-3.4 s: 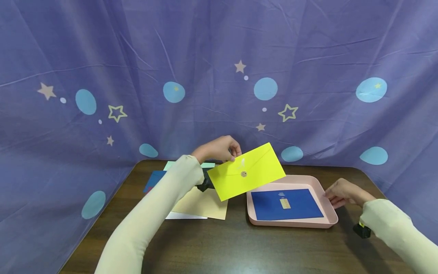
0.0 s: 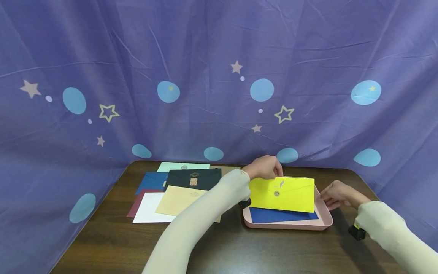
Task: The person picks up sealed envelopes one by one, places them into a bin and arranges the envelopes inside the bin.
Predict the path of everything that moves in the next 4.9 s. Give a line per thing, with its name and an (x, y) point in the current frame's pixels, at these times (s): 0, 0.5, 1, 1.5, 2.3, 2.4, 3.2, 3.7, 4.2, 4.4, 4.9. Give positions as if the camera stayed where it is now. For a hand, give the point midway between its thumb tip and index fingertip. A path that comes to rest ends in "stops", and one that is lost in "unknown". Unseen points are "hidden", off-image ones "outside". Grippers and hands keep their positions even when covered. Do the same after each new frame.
bright yellow envelope: (281, 194) (281, 202) (282, 205) (280, 206) (281, 207) (281, 207) (280, 209) stops
left hand: (272, 177) (273, 184) (274, 188) (271, 185) (269, 190) (268, 191) (268, 195) (269, 194) (269, 190) (268, 187) (253, 174)

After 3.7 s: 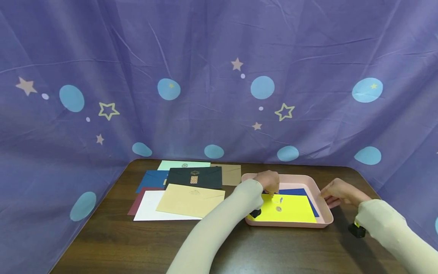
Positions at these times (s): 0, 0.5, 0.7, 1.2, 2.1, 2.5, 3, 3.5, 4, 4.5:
left hand: (270, 193) (270, 188) (269, 185) (254, 172) (208, 177) (195, 182) (186, 188) (185, 192) stops

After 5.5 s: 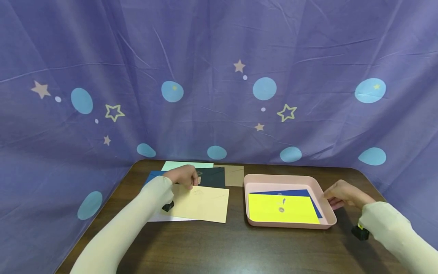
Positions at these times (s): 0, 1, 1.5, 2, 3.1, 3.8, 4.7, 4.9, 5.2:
cream envelope: (195, 203) (200, 201) (203, 197) (208, 189) (249, 170) (272, 168) (287, 181) (287, 184) (286, 189)
left hand: (188, 187) (188, 185) (190, 181) (192, 174) (229, 160) (248, 159) (265, 168) (266, 170) (268, 174)

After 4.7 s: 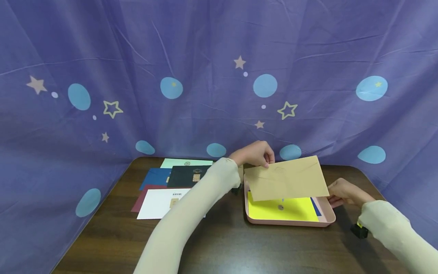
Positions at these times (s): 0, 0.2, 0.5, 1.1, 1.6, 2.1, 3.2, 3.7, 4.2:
cream envelope: (287, 180) (287, 183) (286, 187) (287, 193) (285, 193) (282, 193) (279, 197) stops
left hand: (265, 166) (266, 168) (268, 172) (271, 177) (270, 176) (265, 175) (265, 178) (264, 179) (263, 181)

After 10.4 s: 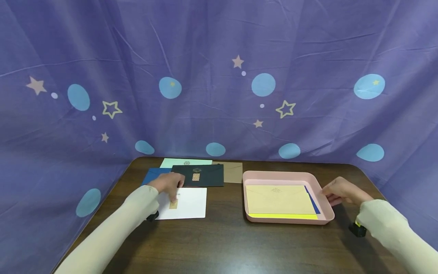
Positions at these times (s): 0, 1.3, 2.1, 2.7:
white envelope: (173, 203) (186, 201) (201, 192) (211, 181)
left hand: (172, 195) (182, 185) (190, 177) (199, 167)

